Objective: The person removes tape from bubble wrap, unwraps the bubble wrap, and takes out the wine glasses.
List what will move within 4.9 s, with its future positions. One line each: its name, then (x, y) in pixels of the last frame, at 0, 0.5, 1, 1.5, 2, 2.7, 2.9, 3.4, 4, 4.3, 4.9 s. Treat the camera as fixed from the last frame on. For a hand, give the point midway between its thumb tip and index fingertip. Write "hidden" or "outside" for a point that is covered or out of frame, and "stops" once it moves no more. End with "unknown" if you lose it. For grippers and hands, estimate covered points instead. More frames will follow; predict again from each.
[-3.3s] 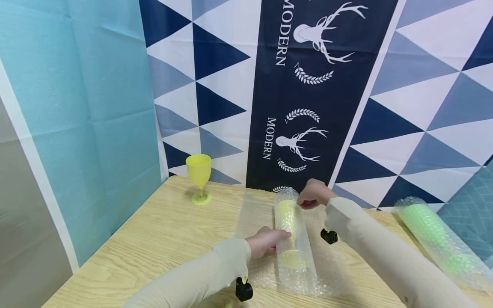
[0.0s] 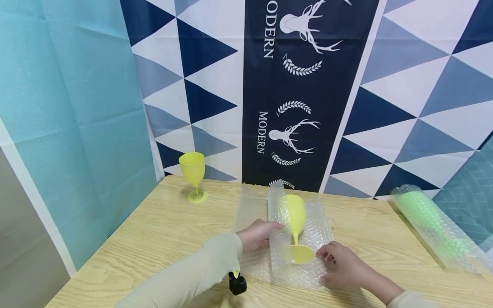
clear bubble wrap sheet: (297, 240) (295, 240) (294, 238) (292, 238) (287, 238) (283, 237) stops
left hand: (286, 227) (280, 222) (286, 218) (288, 243) (269, 253) (260, 251) (260, 252) (261, 253) (261, 256) stops

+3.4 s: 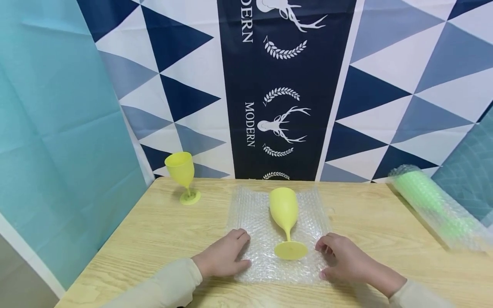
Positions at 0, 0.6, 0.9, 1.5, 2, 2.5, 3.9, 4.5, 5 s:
left hand: (258, 251) (259, 254) (260, 256) (260, 256) (260, 251) (267, 224) (289, 191) (299, 193) (299, 191)

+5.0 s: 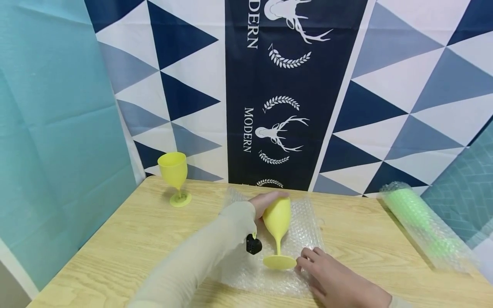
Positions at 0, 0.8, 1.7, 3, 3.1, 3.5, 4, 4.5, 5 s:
yellow plastic wine glass: (277, 227) (277, 233) (275, 247) (269, 264) (266, 262) (251, 242) (234, 213) (216, 185) (208, 184)
left hand: (293, 201) (289, 200) (286, 216) (280, 246) (277, 243) (263, 222) (246, 193) (228, 168) (217, 166)

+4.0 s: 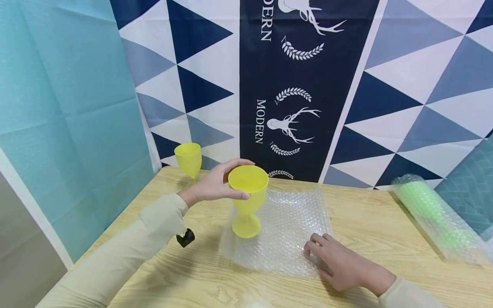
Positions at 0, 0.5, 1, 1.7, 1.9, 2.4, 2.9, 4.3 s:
yellow plastic wine glass: (248, 197) (231, 172) (222, 172) stops
left hand: (259, 179) (241, 157) (230, 156) (231, 153) (230, 153) (227, 167) (222, 184) (260, 245)

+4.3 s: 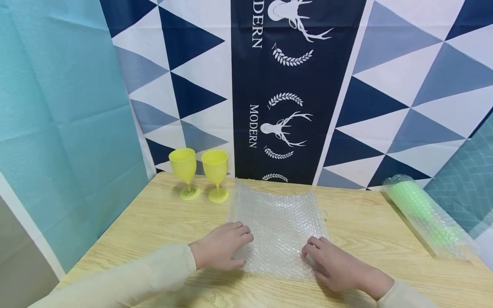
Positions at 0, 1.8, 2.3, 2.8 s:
green wine glass in bubble wrap: (426, 216) (426, 216) (416, 215) (409, 214)
left hand: (256, 249) (251, 259) stops

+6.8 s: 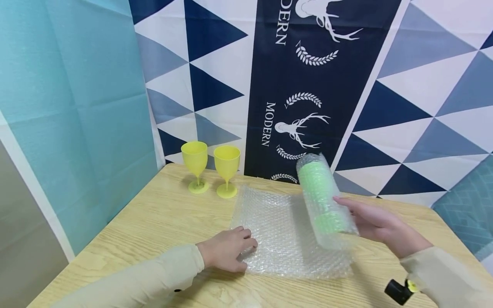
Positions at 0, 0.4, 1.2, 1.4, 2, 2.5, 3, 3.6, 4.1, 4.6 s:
green wine glass in bubble wrap: hidden (294, 215) (289, 229) stops
left hand: (258, 258) (259, 257) (266, 243) (276, 229) (293, 223) stops

